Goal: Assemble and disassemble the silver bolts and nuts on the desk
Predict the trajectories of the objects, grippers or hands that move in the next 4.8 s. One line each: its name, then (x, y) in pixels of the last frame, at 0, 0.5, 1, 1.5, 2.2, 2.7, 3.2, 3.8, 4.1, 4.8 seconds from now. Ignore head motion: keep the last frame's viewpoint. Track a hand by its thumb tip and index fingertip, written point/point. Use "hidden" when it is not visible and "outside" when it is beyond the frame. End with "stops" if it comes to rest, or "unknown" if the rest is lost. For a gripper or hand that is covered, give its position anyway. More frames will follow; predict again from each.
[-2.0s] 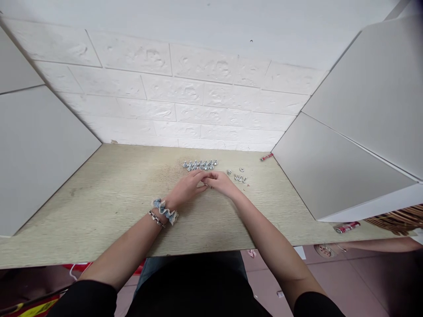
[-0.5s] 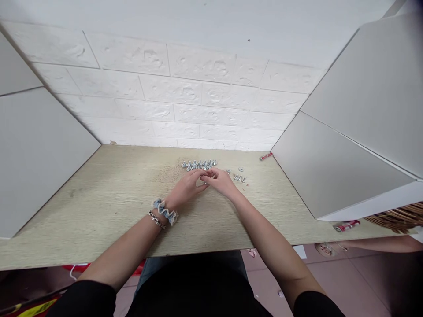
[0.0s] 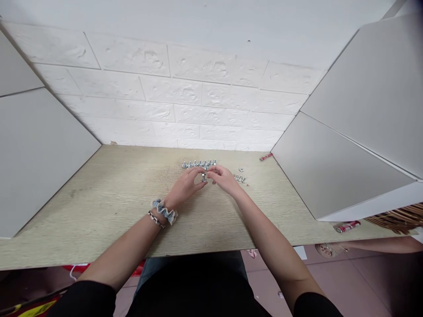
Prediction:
right hand: (208, 173)/(207, 173) (203, 175)/(205, 178) (204, 175)/(200, 173) (211, 168)/(207, 176) (209, 172)/(206, 173) (204, 179)/(205, 173) (207, 167)/(207, 184) (206, 171)/(205, 176) (207, 167)/(209, 184) (204, 174)/(206, 173)

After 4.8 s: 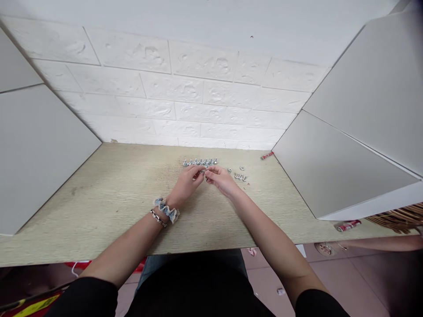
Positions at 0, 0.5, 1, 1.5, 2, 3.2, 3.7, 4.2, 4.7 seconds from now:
silver nut: hidden hidden (205, 175) hidden hidden (231, 169) stops
left hand: (202, 174)/(206, 170) (198, 175)/(203, 177) (202, 174)/(200, 181) (207, 174)/(207, 176) (208, 176)/(210, 175) (206, 176)/(206, 175) (207, 176)/(206, 176) (208, 176)/(207, 175) (208, 175)/(212, 174)
right hand: (205, 172)/(207, 172) (202, 179)/(202, 175) (203, 179)/(202, 175) (209, 177)/(205, 174) (207, 166)/(209, 185) (234, 171)/(229, 169) (233, 171)/(228, 169) (230, 169)/(228, 165) (205, 181)/(203, 175)

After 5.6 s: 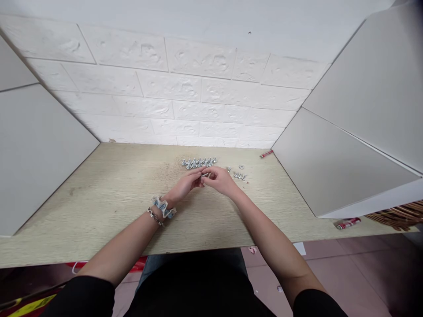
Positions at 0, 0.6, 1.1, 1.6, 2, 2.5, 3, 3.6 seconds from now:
silver bolt: (204, 176) (200, 169) (201, 172) (208, 184) (206, 180) (203, 173) (205, 174) (250, 181)
silver washer: (206, 175) (233, 154) (241, 166) stops
left hand: (204, 173)/(210, 169) (202, 171)/(205, 167) (203, 173)/(205, 171) (212, 188)/(211, 189) (211, 184)/(210, 184) (207, 175)/(208, 173) (208, 179)/(210, 174) (210, 185)/(213, 188)
right hand: (203, 179)/(200, 177) (232, 157)/(232, 156) (243, 166)/(241, 165) (242, 167)/(240, 169) (241, 167)/(240, 166) (209, 172)/(208, 170) (205, 178)/(205, 182) (256, 181)/(254, 183)

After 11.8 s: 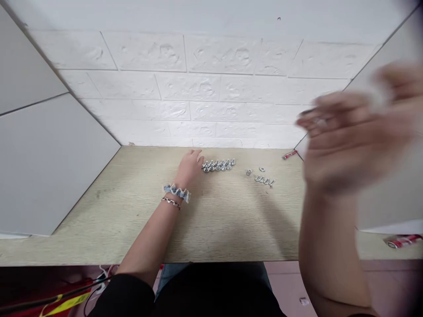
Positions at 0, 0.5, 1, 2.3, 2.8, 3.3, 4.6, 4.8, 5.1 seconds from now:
silver bolt with nut: (199, 163) (201, 162) (220, 169) (216, 171) (220, 173) stops
left hand: (201, 156)/(203, 152) (203, 159)/(204, 160) (222, 168)/(225, 170) (219, 170)/(218, 166) (223, 169)/(225, 174) (223, 179)/(230, 175) (223, 175)/(227, 173) stops

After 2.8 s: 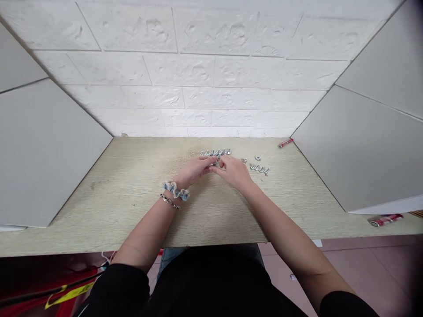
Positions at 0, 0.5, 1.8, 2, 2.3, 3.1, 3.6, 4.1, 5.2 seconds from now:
left hand: (218, 157)/(220, 162) (219, 168)/(225, 163) (219, 163)/(223, 162) (218, 163)/(222, 159) (217, 163)/(221, 160) (216, 163)/(219, 161) (216, 162)/(219, 163) (216, 164)/(217, 165) (216, 164)/(212, 169)
right hand: (211, 167)/(220, 169) (218, 162)/(222, 168) (218, 161)/(223, 166) (219, 162)/(220, 158) (217, 159)/(221, 169) (217, 163)/(218, 160) (217, 158)/(220, 170) (215, 161)/(220, 167) (216, 161)/(223, 169)

